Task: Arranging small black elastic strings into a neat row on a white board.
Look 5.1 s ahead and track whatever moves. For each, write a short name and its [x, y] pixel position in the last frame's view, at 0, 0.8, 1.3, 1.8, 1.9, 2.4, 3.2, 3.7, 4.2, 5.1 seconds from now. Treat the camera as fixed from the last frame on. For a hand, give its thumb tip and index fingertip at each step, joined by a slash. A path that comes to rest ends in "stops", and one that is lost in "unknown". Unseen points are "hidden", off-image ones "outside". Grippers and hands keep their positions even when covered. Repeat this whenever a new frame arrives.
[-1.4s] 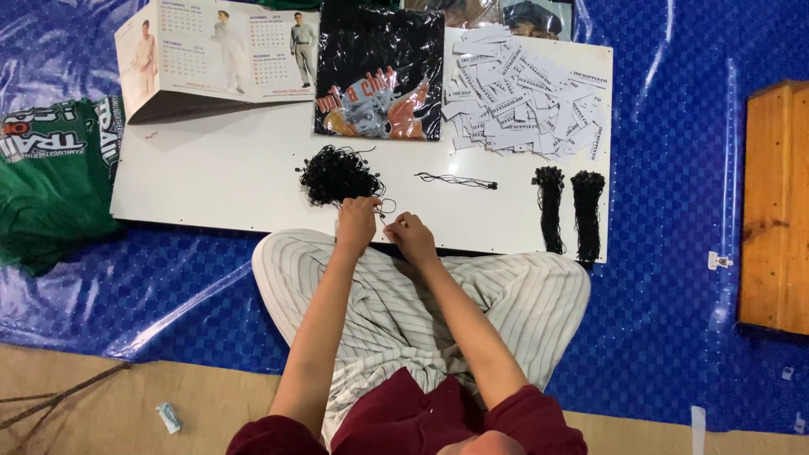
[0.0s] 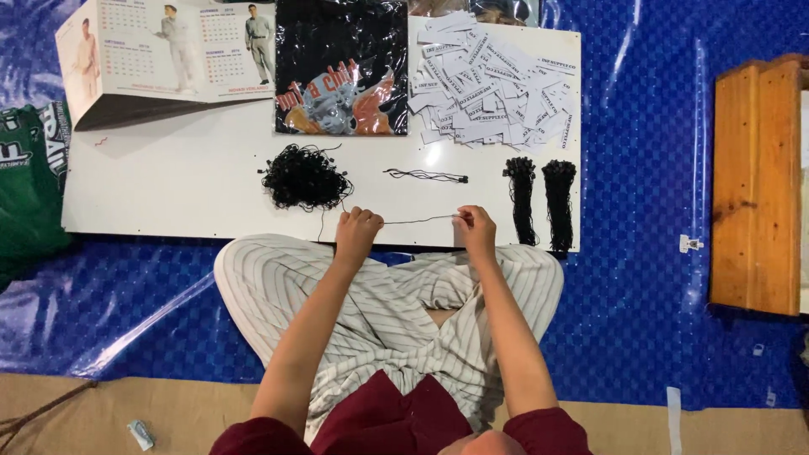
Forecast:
black elastic string: [417, 221] [427, 175] [427, 174] hidden hidden hidden hidden hidden hidden hidden
black elastic string: hidden hidden hidden [352, 213] [354, 214] [374, 212] [416, 202] [427, 181] [428, 173] hidden
left hand: [381, 224]/[377, 222] [389, 179]/[383, 176] [390, 177]/[385, 172] [344, 215]/[350, 213] [349, 220]/[351, 215] [368, 207]/[368, 213] [376, 203]/[375, 203] [389, 182]/[388, 181] [388, 174]/[386, 173] [321, 208]/[316, 201]
right hand: [455, 217]/[459, 210] [471, 181]/[474, 177] [468, 180]/[471, 177] [455, 200]/[458, 195] [432, 205]/[433, 201] [373, 218]/[379, 216] [461, 203]/[461, 200] [474, 187]/[474, 184] [472, 181]/[472, 179] [472, 204]/[472, 196]

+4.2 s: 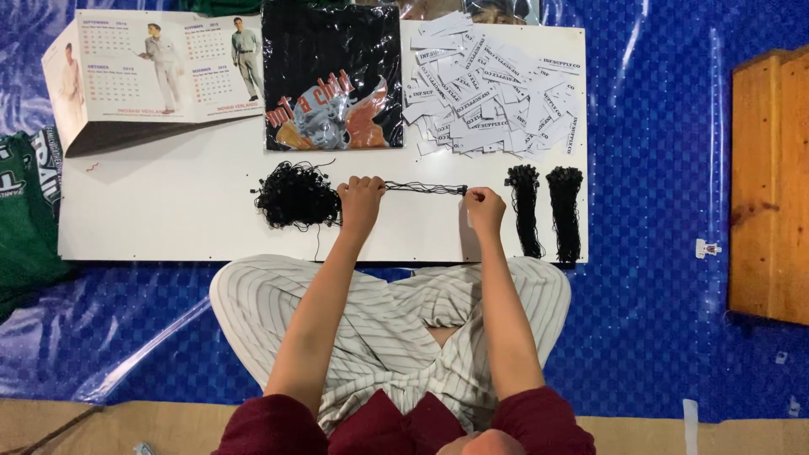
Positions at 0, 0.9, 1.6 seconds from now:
left hand: [382, 191]/[380, 189] [313, 229]/[308, 223] [329, 214]/[318, 213]
right hand: [470, 195]/[469, 192] [470, 220]/[470, 211] [469, 223]/[469, 213]

